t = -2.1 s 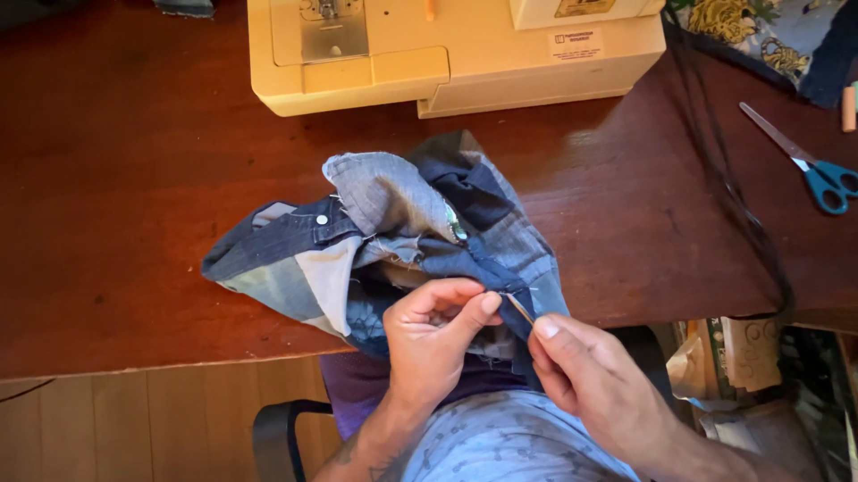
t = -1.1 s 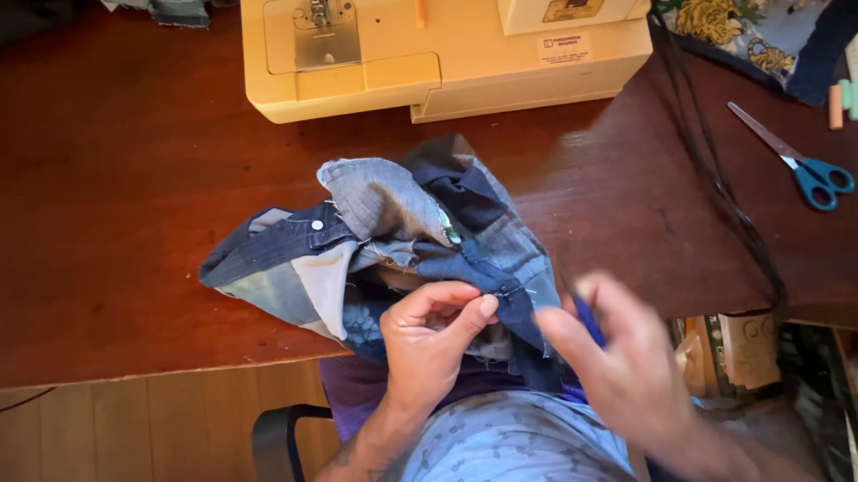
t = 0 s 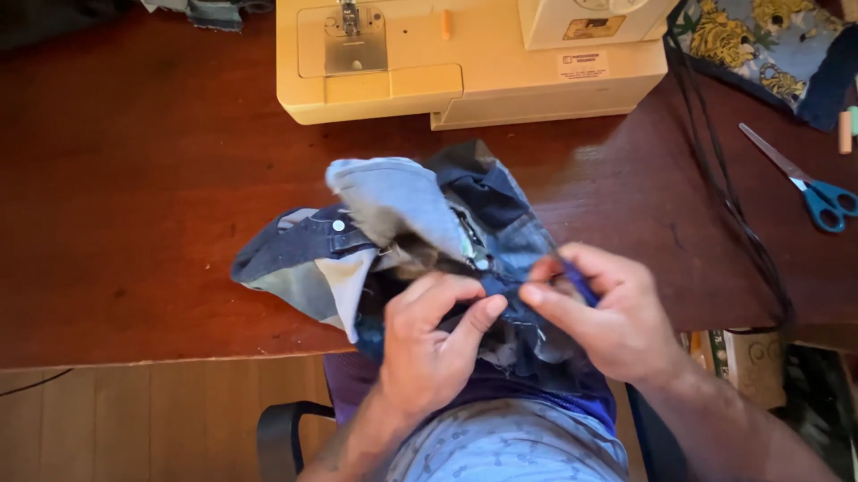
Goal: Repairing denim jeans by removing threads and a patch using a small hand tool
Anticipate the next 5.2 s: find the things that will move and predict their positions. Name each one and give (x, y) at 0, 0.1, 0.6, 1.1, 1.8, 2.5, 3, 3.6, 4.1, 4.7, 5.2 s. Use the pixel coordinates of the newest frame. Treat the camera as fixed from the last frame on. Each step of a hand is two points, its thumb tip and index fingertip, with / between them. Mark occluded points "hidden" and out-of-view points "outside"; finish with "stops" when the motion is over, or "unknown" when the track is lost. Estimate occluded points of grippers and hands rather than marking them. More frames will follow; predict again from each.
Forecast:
blue thread snips: (574, 277) (621, 279) (578, 275) (592, 298) (542, 311) (538, 310) (535, 306) (536, 304) (535, 301) (532, 298) (543, 271)
left hand: (500, 301)/(486, 303) (490, 294)/(478, 291) (503, 280)/(495, 284) (516, 302)/(503, 297) (516, 304)/(505, 301) (516, 306)/(503, 304) (515, 307)/(502, 303) (516, 304)/(503, 302) (516, 304)/(503, 302) (515, 305)/(504, 305) (503, 298)/(495, 308)
right hand: (527, 294)/(536, 293) (563, 275)/(571, 278) (527, 284)/(535, 283) (575, 310)/(582, 280) (549, 332)/(554, 308) (549, 332)/(550, 311) (540, 322)/(547, 304) (540, 322)/(546, 306) (537, 323)/(543, 307) (538, 320)/(541, 299) (517, 288)/(522, 291)

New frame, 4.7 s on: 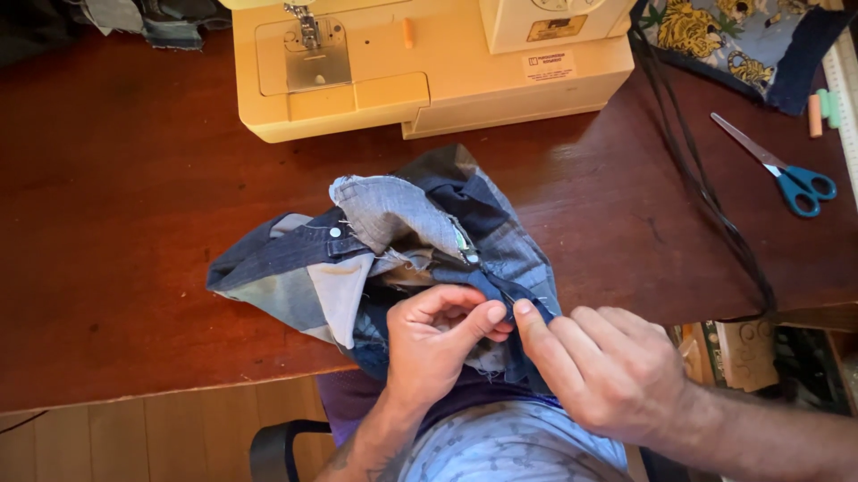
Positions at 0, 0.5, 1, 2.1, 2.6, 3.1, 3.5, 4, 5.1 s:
patchwork denim garment: (405, 265) (406, 261) (406, 262) (443, 249) (465, 247) (472, 263) (467, 249) (444, 263) (470, 271)
blue thread snips: (513, 304) (525, 274) (529, 271) (628, 203) (691, 180) (671, 169) (663, 198) (599, 237) (632, 275)
left hand: (499, 310)/(489, 310) (487, 304)/(480, 313) (474, 289)/(475, 316) (491, 303)/(481, 323) (380, 237)/(365, 228) (373, 117)/(358, 120) (532, 326)/(470, 305) (473, 324)/(465, 307) (496, 320)/(499, 314)
right hand: (520, 326)/(522, 305) (500, 293)/(506, 294) (512, 283)/(523, 289) (553, 212)/(608, 244) (590, 220)/(638, 223) (580, 229)/(629, 225) (551, 230)/(613, 242) (512, 280)/(580, 279) (542, 320)/(604, 314)

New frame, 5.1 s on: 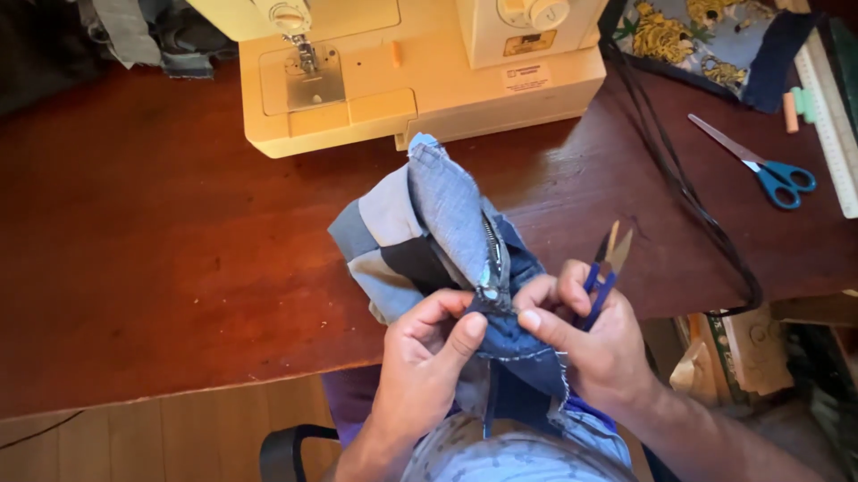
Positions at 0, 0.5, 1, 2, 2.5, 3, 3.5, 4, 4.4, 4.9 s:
patchwork denim garment: (456, 274) (460, 273) (466, 274) (458, 275) (457, 277) (457, 275) (463, 278) (427, 281) (450, 266) (468, 270)
blue thread snips: (606, 274) (596, 241) (651, 271) (606, 242) (552, 226) (587, 307) (605, 248) (593, 324) (573, 292) (583, 282)
left hand: (480, 320)/(485, 315) (516, 327)/(498, 325) (520, 335)/(482, 345) (508, 343)/(480, 339) (485, 331)/(486, 332) (496, 330)/(491, 326) (469, 344)/(467, 342) (459, 400)/(461, 378) (422, 291)/(449, 276) (418, 280)/(440, 266)
right hand: (524, 319)/(582, 312) (518, 255)/(579, 261) (560, 287)/(610, 297) (515, 273)/(579, 276) (501, 247)/(544, 253) (513, 320)/(584, 329) (536, 270)/(584, 273) (493, 349)/(566, 325) (533, 284)/(565, 290) (550, 271)/(575, 285)

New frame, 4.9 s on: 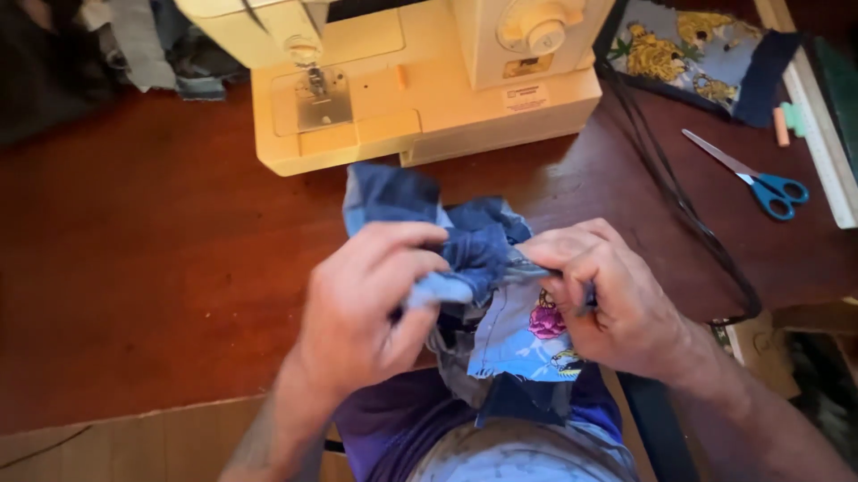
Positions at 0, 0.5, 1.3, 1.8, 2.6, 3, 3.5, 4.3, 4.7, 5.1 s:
patchwork denim garment: (476, 281) (496, 309) (472, 312) (474, 317) (474, 304) (481, 309) (483, 311) (469, 291) (474, 286) (477, 285)
blue thread snips: (587, 292) (590, 266) (556, 314) (596, 281) (619, 413) (590, 470) (597, 461) (581, 326) (522, 353) (512, 354)
left hand: (429, 292)/(450, 278) (457, 289)/(461, 312) (476, 325)/(476, 317) (470, 310)/(476, 328) (481, 374)/(476, 379) (502, 406)/(467, 394) (504, 383)/(492, 370) (476, 324)/(454, 323) (478, 323)/(457, 328) (479, 328)/(459, 334)
right hand: (555, 281)/(580, 295) (532, 262)/(582, 274) (489, 338)/(552, 327) (504, 322)/(567, 310) (509, 363)/(583, 384) (515, 393)/(572, 414) (526, 371)/(577, 393) (549, 336)/(562, 312) (517, 371)/(506, 344) (508, 369)/(509, 363)

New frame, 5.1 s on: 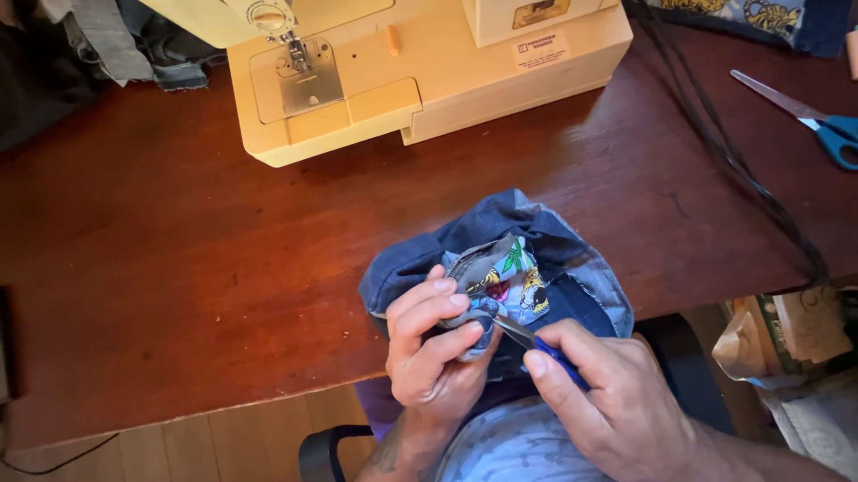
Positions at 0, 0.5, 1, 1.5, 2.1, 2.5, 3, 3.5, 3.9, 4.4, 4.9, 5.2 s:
blue thread snips: (539, 345) (537, 345) (520, 339) (535, 344) (520, 339) (520, 340) (530, 345) (522, 340) (521, 336) (519, 332) (511, 327) (509, 327)
right hand: (536, 363)/(536, 354) (534, 360)/(537, 366) (534, 352)/(534, 385) (533, 357)/(536, 365) (533, 353)/(534, 380) (531, 357)/(528, 379) (525, 362)/(526, 373) (528, 356)/(539, 378) (550, 341)/(512, 318) (515, 342)/(529, 350) (515, 341)/(531, 354) (514, 335)/(533, 360)

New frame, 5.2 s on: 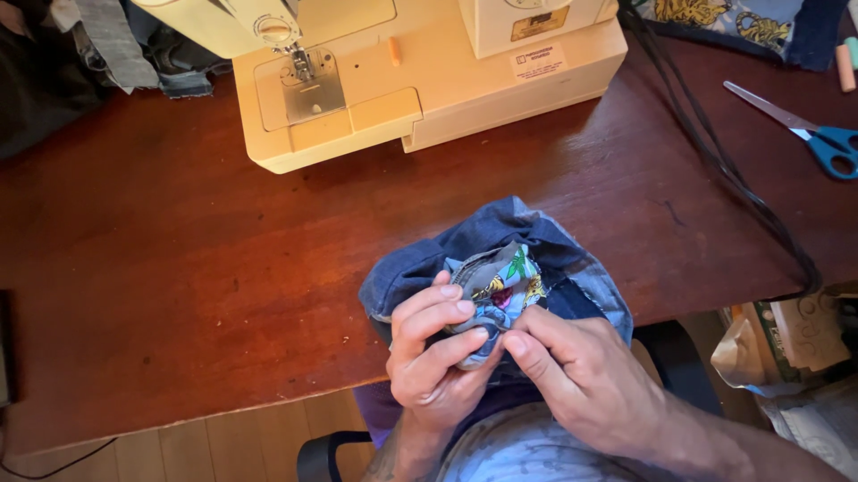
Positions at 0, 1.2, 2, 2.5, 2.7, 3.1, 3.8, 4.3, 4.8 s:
patchwork denim garment: (496, 281) (498, 284) (501, 283) (499, 285) (493, 290) (488, 305) (491, 297) (494, 289) (495, 280)
blue thread snips: (507, 332) (508, 336) (513, 337) (548, 344) (554, 344) (564, 372) (557, 312) (528, 316) (517, 336)
left hand: (503, 339)/(485, 336) (501, 339)/(481, 340) (509, 350)/(496, 344) (493, 362)/(485, 343) (486, 361)/(485, 348) (485, 370)/(479, 360) (491, 354)/(480, 350) (474, 314)/(460, 314) (479, 314)/(465, 313)
right hand: (512, 340)/(531, 365) (515, 345)/(532, 372) (521, 349)/(541, 374) (514, 355)/(501, 324) (509, 352)/(501, 334) (520, 363)/(515, 350) (506, 331)/(503, 328) (530, 334)/(509, 301) (506, 341)/(510, 339)

